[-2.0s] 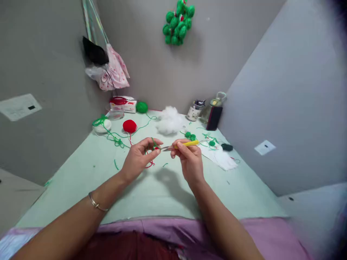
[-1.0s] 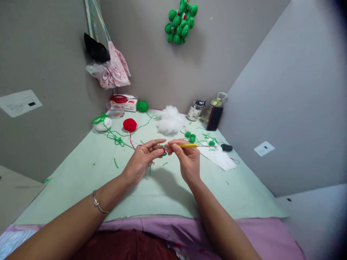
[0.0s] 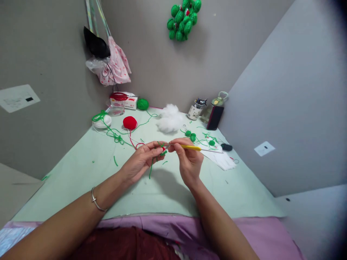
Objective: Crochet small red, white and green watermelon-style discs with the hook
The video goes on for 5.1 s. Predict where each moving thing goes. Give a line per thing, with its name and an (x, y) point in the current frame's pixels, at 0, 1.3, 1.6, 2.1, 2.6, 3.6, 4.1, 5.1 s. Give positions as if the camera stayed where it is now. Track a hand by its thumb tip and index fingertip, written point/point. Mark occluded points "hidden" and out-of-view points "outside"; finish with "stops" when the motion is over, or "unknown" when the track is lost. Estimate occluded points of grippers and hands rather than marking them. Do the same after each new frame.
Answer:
yellow-handled crochet hook: (191, 147) (190, 149) (190, 149) (186, 154) (188, 155) (193, 149) (194, 150) (186, 154)
right hand: (176, 144)/(172, 143) (175, 147)/(170, 149) (175, 147)/(170, 148) (170, 150)/(165, 150) (173, 147)/(168, 147) (177, 147)/(173, 147) (178, 146)/(174, 146) (172, 148)/(166, 148)

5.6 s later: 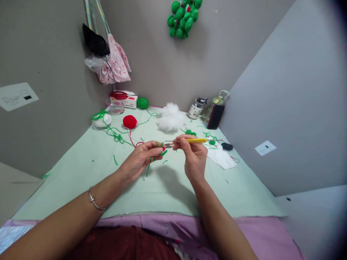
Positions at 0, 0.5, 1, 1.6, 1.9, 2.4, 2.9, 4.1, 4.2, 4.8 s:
yellow-handled crochet hook: (196, 141) (191, 145) (191, 144) (191, 143) (191, 142) (178, 141) (181, 140) (182, 175) (175, 186) (203, 170)
small watermelon crochet disc: (164, 151) (163, 151) (162, 152) (160, 152) (160, 153) (162, 152) (166, 151) (165, 159) (163, 163) (169, 170)
left hand: (166, 149)/(163, 148) (166, 149)/(162, 148) (164, 145)/(162, 150) (163, 145)/(159, 152) (163, 145)/(158, 152) (165, 148)/(163, 144) (165, 149)/(164, 137) (169, 156)/(163, 136) (170, 156)/(168, 143) (172, 166)/(174, 149)
right hand: (182, 138)/(177, 140) (175, 144)/(172, 145) (176, 143)/(172, 145) (177, 142)/(173, 146) (176, 141)/(173, 145) (172, 138)/(168, 144) (173, 139)/(169, 143) (171, 159)/(163, 151) (169, 163)/(162, 155) (185, 164)/(179, 161)

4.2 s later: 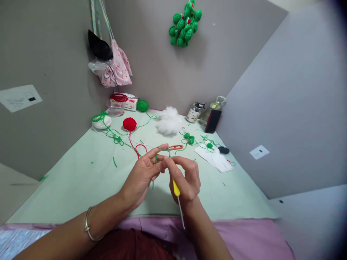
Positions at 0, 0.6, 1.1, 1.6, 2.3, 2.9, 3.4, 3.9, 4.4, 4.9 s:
yellow-handled crochet hook: (176, 188) (202, 173) (201, 186) (211, 184) (213, 183) (205, 184) (209, 183) (213, 183) (206, 183) (191, 201)
small watermelon crochet disc: (164, 166) (171, 173) (166, 171) (166, 172) (169, 172) (172, 179) (171, 186) (170, 187) (173, 188) (172, 184)
left hand: (172, 160)/(169, 146) (173, 168)/(175, 153) (171, 164)/(174, 156) (173, 166)/(174, 156) (175, 166)/(176, 159) (178, 170)/(180, 159) (177, 178)/(180, 157) (177, 178)/(180, 159) (181, 181)/(180, 157) (178, 171)/(179, 161)
right hand: (170, 166)/(165, 158) (186, 167)/(180, 164) (182, 174)/(177, 169) (190, 172)/(184, 171) (193, 172)/(186, 171) (187, 173)/(181, 170) (191, 175)/(184, 176) (195, 175)/(188, 176) (189, 176)/(183, 177) (180, 181)/(174, 175)

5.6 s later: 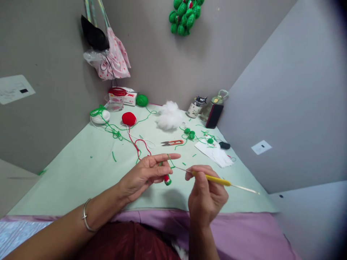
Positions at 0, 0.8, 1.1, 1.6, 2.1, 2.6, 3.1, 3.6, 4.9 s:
yellow-handled crochet hook: (216, 180) (231, 146) (175, 148) (185, 139) (190, 136) (182, 139) (176, 144) (204, 134) (185, 133)
small watermelon crochet disc: (168, 179) (167, 173) (167, 161) (168, 143) (165, 148) (165, 144) (165, 148) (199, 136) (209, 146)
left hand: (177, 170)/(181, 158) (176, 167)/(176, 162) (175, 148)/(172, 149) (168, 148)/(164, 151) (169, 149)/(166, 147) (165, 142)/(160, 153) (168, 148)/(161, 154) (139, 123)/(139, 130) (146, 128)/(145, 133)
right hand: (196, 171)/(190, 170) (218, 142)/(211, 139) (168, 150)/(168, 158) (174, 139)/(172, 147) (181, 134)/(178, 141) (174, 139)/(171, 144) (166, 143)/(165, 148) (200, 132)/(198, 133) (174, 135)/(175, 137)

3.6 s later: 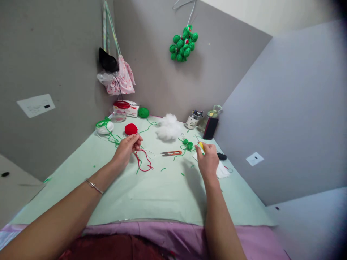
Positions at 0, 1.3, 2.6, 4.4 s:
yellow-handled crochet hook: (201, 146) (184, 145) (172, 154) (179, 149)
small watermelon crochet disc: (196, 147) (205, 157) stops
red yarn ball: (131, 129) (131, 129) (131, 129) (137, 136)
left hand: (143, 135)/(142, 141) (149, 140)/(148, 144) (165, 159)/(163, 167) (144, 130)/(144, 127)
right hand: (197, 144)/(195, 145) (174, 146)/(175, 148) (162, 155)/(163, 157) (170, 147)/(171, 152)

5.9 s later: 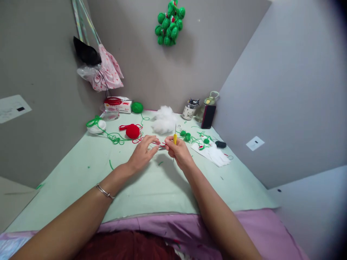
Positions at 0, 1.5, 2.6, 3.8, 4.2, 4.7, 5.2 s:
yellow-handled crochet hook: (175, 140) (169, 144) (169, 143) (172, 142) (174, 143) (169, 149) (165, 153)
left hand: (160, 147)/(160, 146) (149, 138)/(149, 136) (160, 146)/(157, 148) (163, 149)/(161, 152) (156, 142)/(154, 146) (155, 142)/(153, 146) (157, 143)/(156, 148)
right hand: (165, 138)/(167, 142) (157, 146)/(159, 149) (158, 144)/(161, 146) (161, 139)/(163, 143) (176, 132)/(166, 144) (159, 146)/(155, 147) (159, 147)/(154, 146)

